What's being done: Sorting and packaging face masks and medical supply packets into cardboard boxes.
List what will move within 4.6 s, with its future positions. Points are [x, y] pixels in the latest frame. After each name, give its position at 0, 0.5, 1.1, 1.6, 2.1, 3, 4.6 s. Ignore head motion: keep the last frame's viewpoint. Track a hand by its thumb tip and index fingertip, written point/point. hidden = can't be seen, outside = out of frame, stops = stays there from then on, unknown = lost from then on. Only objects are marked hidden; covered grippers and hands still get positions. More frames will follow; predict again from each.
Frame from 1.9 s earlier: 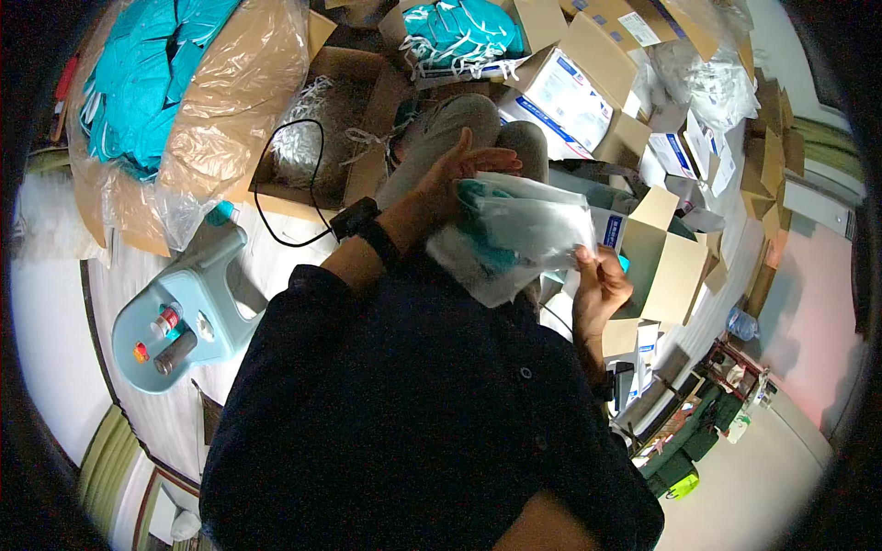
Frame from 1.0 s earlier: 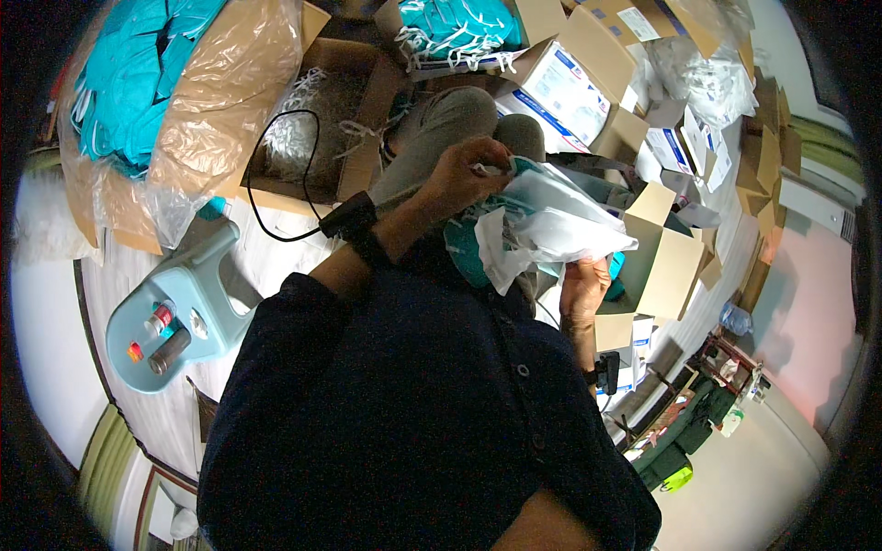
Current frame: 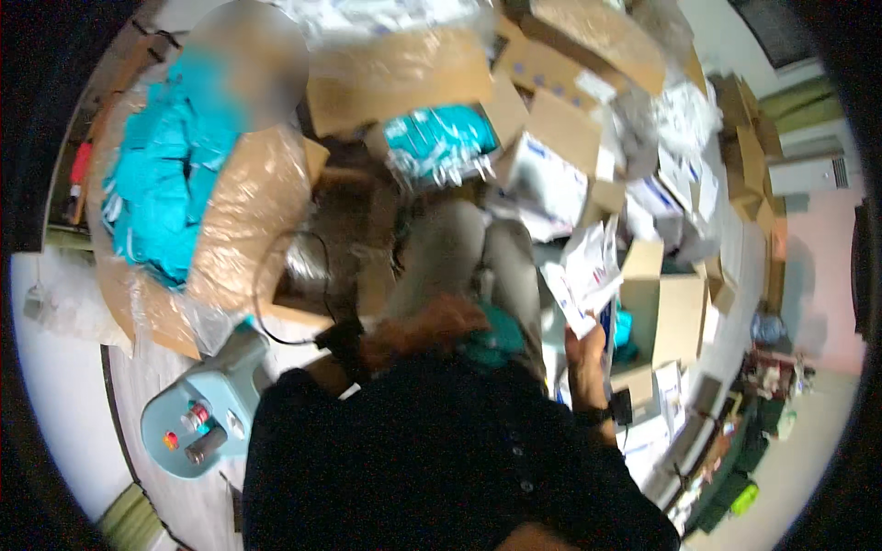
bunch of white mask packets: [584, 278] [507, 117] hidden hidden hidden hidden hidden
bunch of teal face masks: [492, 336] [460, 271] [420, 250] [532, 266] [626, 318] stops
bunch of white mask packets: hidden hidden hidden hidden [539, 172] [539, 172] [565, 164]
left hand: [464, 335]/[489, 326] [448, 290]/[456, 278] [400, 272]/[403, 264] [488, 272]/[491, 259] [451, 289]/[458, 287] [427, 273]/[434, 276] [428, 243]/[427, 243]
right hand: [587, 311]/[581, 302] [543, 145]/[533, 142] [458, 74]/[419, 84] [542, 288]/[550, 269] [628, 342]/[630, 357] [635, 522]/[634, 523] [544, 175]/[548, 176]

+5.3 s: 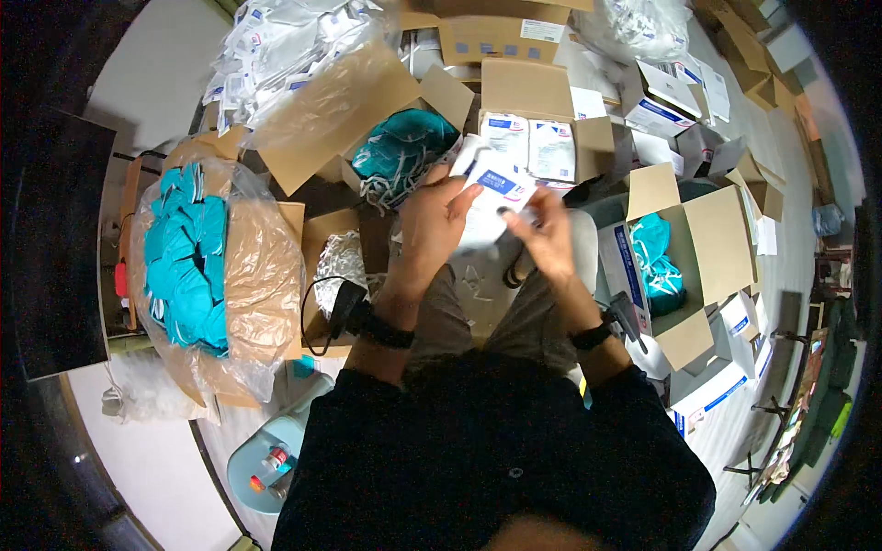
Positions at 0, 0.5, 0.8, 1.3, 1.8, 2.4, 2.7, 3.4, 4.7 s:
bunch of white mask packets: [485, 196] [478, 244] [498, 252] [478, 300] [454, 300] [465, 306] [456, 326] [443, 319] [458, 268]
left hand: [480, 190]/[472, 191] [478, 231]/[469, 233] [484, 269]/[477, 267] [464, 267]/[456, 259] [443, 260]/[440, 254] [451, 297]/[449, 294] [441, 284]/[441, 275] [419, 272]/[413, 274] [393, 231]/[427, 220]
right hand: [508, 213]/[518, 194] [476, 201]/[481, 210] [516, 188]/[517, 197] [462, 246]/[464, 243] [447, 247]/[453, 247] [461, 225]/[455, 231] [443, 262]/[446, 266] [419, 250]/[431, 257] [511, 234]/[515, 218]

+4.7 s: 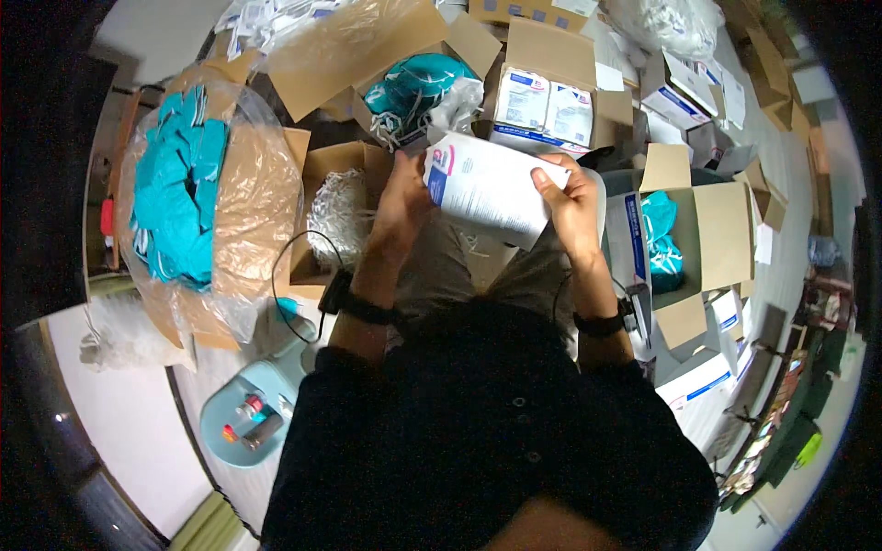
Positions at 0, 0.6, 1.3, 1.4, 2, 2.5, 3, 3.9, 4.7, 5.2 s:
bunch of white mask packets: [489, 186] [504, 210] [527, 201] [530, 192] [610, 191] [654, 190] [627, 196] [560, 205] [608, 181] [599, 182]
bunch of teal face masks: hidden hidden [469, 172] [472, 156] [486, 179] [469, 185] [515, 248] [486, 278] [483, 211] [415, 92]
left hand: [405, 160]/[440, 154] [450, 178]/[487, 171] [444, 172]/[497, 165] [450, 167]/[498, 162] [471, 180]/[486, 167] [464, 180]/[463, 158] [517, 243]/[545, 185] [491, 275]/[509, 230] [463, 202]/[466, 184] [398, 107]/[386, 108]
right hand: [530, 175]/[535, 160] [537, 195]/[535, 184] [574, 180]/[573, 171] [593, 176]/[592, 168] [665, 188]/[658, 179] [660, 189]/[646, 174] [645, 194]/[628, 172] [619, 186]/[614, 181] [649, 193]/[644, 189] [635, 198]/[628, 192]

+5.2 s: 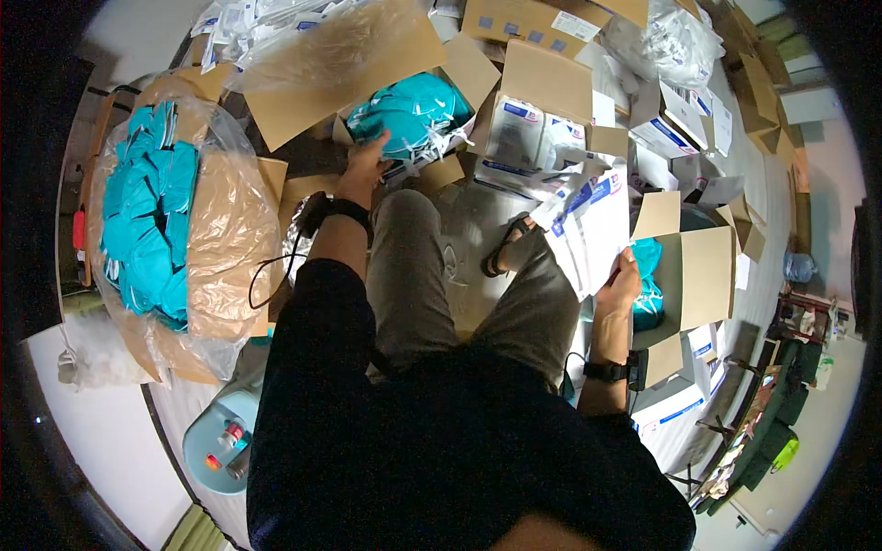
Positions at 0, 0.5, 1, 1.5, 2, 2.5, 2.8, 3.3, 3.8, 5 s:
bunch of white mask packets: [588, 227] [515, 166] outside hidden hidden hidden hidden hidden hidden hidden
bunch of white mask packets: [562, 142] [562, 142] [562, 142] [562, 142] [562, 147] [553, 130] [566, 127] [512, 162] [444, 337] [447, 328]
left hand: [384, 135]/[371, 133] [440, 212]/[441, 192] [329, 34]/[322, 0] [406, 157]/[397, 137] [403, 193]/[400, 192] [402, 191]/[395, 191] [409, 190]/[402, 188] [513, 171]/[504, 155] [456, 316]/[467, 290] [433, 353]/[426, 333]
right hand: [624, 247]/[617, 240] [558, 190]/[551, 187] [540, 196]/[533, 188] [549, 163]/[555, 169] [543, 177]/[565, 168] [551, 155]/[557, 160] [560, 152]/[568, 159] [497, 233]/[516, 193] [488, 293]/[489, 281] [465, 270]/[470, 270]

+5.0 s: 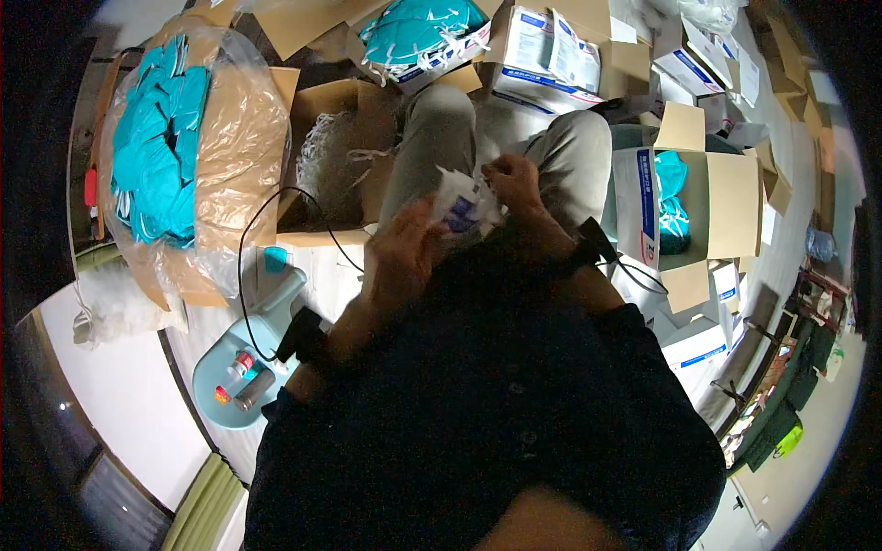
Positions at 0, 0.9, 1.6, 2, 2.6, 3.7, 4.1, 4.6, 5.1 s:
bunch of white mask packets: [462, 214] [461, 222] [464, 218] [448, 213] [462, 214] [472, 222] [479, 192] [520, 99] [733, 188]
left hand: [445, 231]/[438, 208] [444, 196]/[441, 179] [450, 208]/[453, 206] [423, 201]/[419, 195] [443, 165]/[439, 158] [472, 302]/[459, 240] [449, 219]/[457, 192] [476, 108]/[473, 68] [695, 146]/[679, 135]
right hand: [484, 166]/[489, 168] [465, 179]/[469, 172] [460, 165]/[466, 163] [463, 143]/[452, 140] [455, 159]/[456, 156] [465, 143]/[472, 154] [513, 125]/[493, 138] [572, 123]/[559, 114] [751, 229]/[742, 235]

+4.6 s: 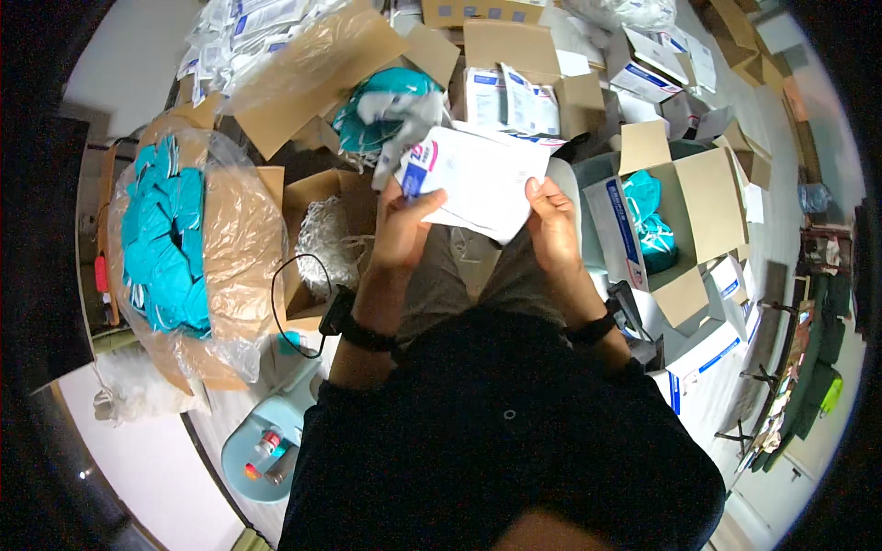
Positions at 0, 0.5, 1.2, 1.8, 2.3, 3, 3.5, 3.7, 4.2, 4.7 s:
bunch of white mask packets: [473, 179] [692, 198] [705, 226] [728, 202] [505, 141] [303, 12] hidden hidden hidden hidden
bunch of white mask packets: [531, 102] [531, 102] [531, 102] [531, 102] [531, 102] [532, 103] [529, 111] [509, 116] [502, 109] [545, 84]
left hand: [441, 192]/[432, 154] [648, 170]/[635, 161] [581, 214]/[582, 212] [583, 237]/[582, 219] [501, 166]/[491, 151] [302, 29]/[291, 30] [280, 42]/[283, 52] [293, 37]/[299, 42] [281, 23]/[283, 8] [260, 13]/outside
right hand: [529, 184]/[517, 178] [725, 227]/[718, 235] [725, 251]/[728, 250] [742, 246]/[736, 241] [549, 184]/[541, 179] [544, 111]/[554, 111] [527, 92]/[540, 106] [522, 101]/[532, 103] [501, 90]/[510, 92] [561, 83]/[568, 79]

